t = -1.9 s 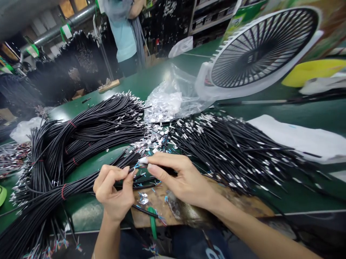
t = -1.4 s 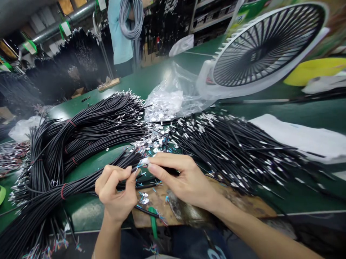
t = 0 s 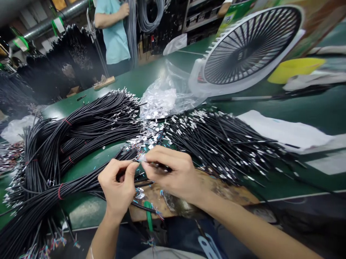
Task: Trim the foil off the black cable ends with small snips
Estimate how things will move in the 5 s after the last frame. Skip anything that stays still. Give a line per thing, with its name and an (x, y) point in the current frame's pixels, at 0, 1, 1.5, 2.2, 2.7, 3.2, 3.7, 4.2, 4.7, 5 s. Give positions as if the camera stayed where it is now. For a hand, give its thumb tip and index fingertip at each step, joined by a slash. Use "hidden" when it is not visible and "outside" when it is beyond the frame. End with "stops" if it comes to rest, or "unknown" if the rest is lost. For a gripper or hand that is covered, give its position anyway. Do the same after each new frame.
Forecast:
small brown snips: (161, 168) (159, 164) (164, 162) (140, 157) (138, 159) (162, 149) (170, 143) (164, 156) (165, 156) (160, 158)
black cable: (133, 163) (131, 164) (136, 166) (122, 155) (124, 155) (135, 164) stops
left hand: (133, 163)/(136, 168) (132, 164)/(133, 173) (135, 166)/(135, 173) (129, 161)/(125, 165) (131, 159)/(126, 152) (136, 164)/(135, 170) (133, 165)/(135, 171) stops
right hand: (145, 160)/(144, 168) (140, 162)/(142, 168) (143, 158)/(152, 170) (133, 157)/(135, 160) (136, 157)/(136, 160) (140, 154)/(148, 166) (151, 148)/(160, 162) (142, 159)/(144, 167) (142, 160)/(150, 170) (140, 159)/(143, 166)

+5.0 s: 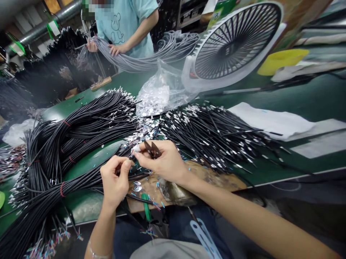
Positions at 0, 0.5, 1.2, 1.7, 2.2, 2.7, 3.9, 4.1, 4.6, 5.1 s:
small brown snips: (154, 151) (150, 161) (158, 155) (158, 153) (157, 151) (160, 147) (161, 157) (160, 158) (154, 158) (178, 130)
black cable: (129, 159) (127, 158) (130, 158) (130, 158) (128, 158) (131, 159) (131, 156) (131, 157) (132, 158) (133, 174)
left hand: (129, 159)/(134, 166) (128, 157)/(131, 164) (131, 160)/(131, 166) (131, 160)/(132, 166) (128, 159)/(131, 165) (132, 160)/(133, 165) (130, 158)/(133, 164) (131, 158)/(133, 164) (132, 158)/(134, 163) (133, 170)/(134, 174)
right hand: (135, 153)/(138, 160) (138, 157)/(133, 160) (140, 153)/(138, 159) (140, 154)/(140, 160) (137, 156)/(133, 152) (137, 156)/(136, 150) (142, 156)/(133, 138) (142, 156)/(133, 139) (142, 158)/(132, 146) (157, 129)/(148, 132)

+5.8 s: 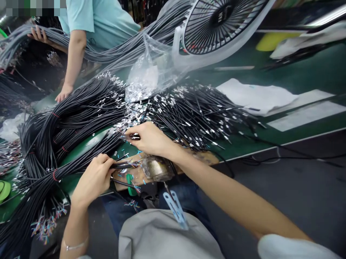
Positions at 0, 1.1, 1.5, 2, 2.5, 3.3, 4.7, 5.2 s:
small brown snips: (135, 136) (131, 163) (114, 152) (124, 132) (126, 137) (124, 135) hidden (125, 139)
black cable: hidden hidden (78, 158) (84, 143) (109, 140) (106, 142) hidden (117, 159)
left hand: (110, 167)/(116, 167) (110, 160)/(115, 158) (83, 157)/(89, 162) (72, 142)/(83, 137) (109, 142)/(112, 141) (104, 141)/(112, 150) unknown
right hand: (127, 138)/(122, 140) (133, 163)/(129, 165) (113, 154)/(108, 151) (114, 139)/(114, 140) (113, 137)/(113, 143) (111, 138)/(109, 134) unknown

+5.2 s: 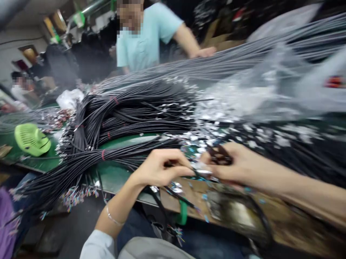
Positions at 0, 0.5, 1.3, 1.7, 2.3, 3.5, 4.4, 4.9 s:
small brown snips: (219, 155) (255, 141) (226, 148) (241, 153) (232, 158) (222, 173) (244, 168) (217, 176)
black cable: (192, 173) (183, 141) (190, 151) (193, 152) (189, 150) (192, 153) (192, 153) (186, 158)
left hand: (196, 164)/(187, 171) (191, 146)/(192, 143) (194, 155)/(187, 158) (187, 151)/(190, 156) (187, 151)/(189, 154) (189, 154)/(190, 159) (188, 154)/(186, 157) (188, 158)/(192, 162)
right hand: (198, 160)/(209, 180) (223, 138)/(217, 137) (206, 150)/(201, 157) (209, 149)/(216, 164) (205, 149)/(197, 158) (216, 156)/(203, 163) (215, 152)/(206, 157) (215, 162)/(197, 163)

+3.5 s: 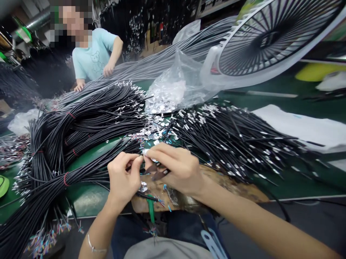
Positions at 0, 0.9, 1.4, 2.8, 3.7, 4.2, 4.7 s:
small brown snips: (158, 171) (168, 163) (155, 175) (164, 164) (163, 151) (168, 152) (167, 163)
black cable: (138, 158) (136, 159) (135, 164) (131, 165) (137, 161) (136, 160) (132, 160)
left hand: (139, 157)/(141, 161) (136, 159)/(135, 162) (139, 161)/(142, 165) (130, 166)/(133, 174) (134, 162)/(140, 167) (138, 160)/(138, 162) (132, 160)/(133, 162)
right hand: (150, 158)/(145, 166) (148, 154)/(144, 160) (150, 163)/(141, 167) (143, 160)/(139, 171) (147, 150)/(146, 157) (150, 154)/(142, 145) (145, 156)/(137, 162)

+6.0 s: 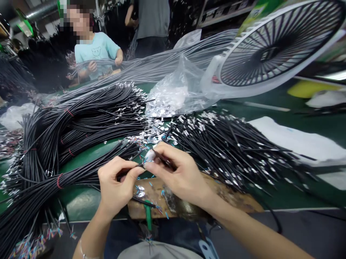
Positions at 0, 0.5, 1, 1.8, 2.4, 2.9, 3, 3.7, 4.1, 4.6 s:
small brown snips: (165, 160) (163, 151) (165, 158) (165, 166) (168, 167) (168, 169) (169, 168) (168, 154) (163, 153) (172, 163)
black cable: (138, 166) (137, 164) (136, 166) (131, 164) (134, 163) (133, 162) (133, 163) (140, 167) (138, 166) (135, 167)
left hand: (140, 166)/(140, 170) (138, 163)/(139, 166) (134, 163)/(137, 174) (130, 163)/(132, 167) (134, 164)/(133, 165) (132, 161)/(136, 173) (133, 160)/(136, 178) (139, 165)/(139, 172) (141, 165)/(142, 167) (137, 162)/(133, 183)
right hand: (143, 159)/(151, 165) (144, 160)/(149, 162) (150, 152)/(151, 162) (145, 160)/(132, 163) (146, 159)/(134, 167) (147, 159)/(136, 161) (146, 161)/(136, 163) (141, 159)/(149, 162) (140, 164)/(149, 163) (163, 150)/(159, 159)

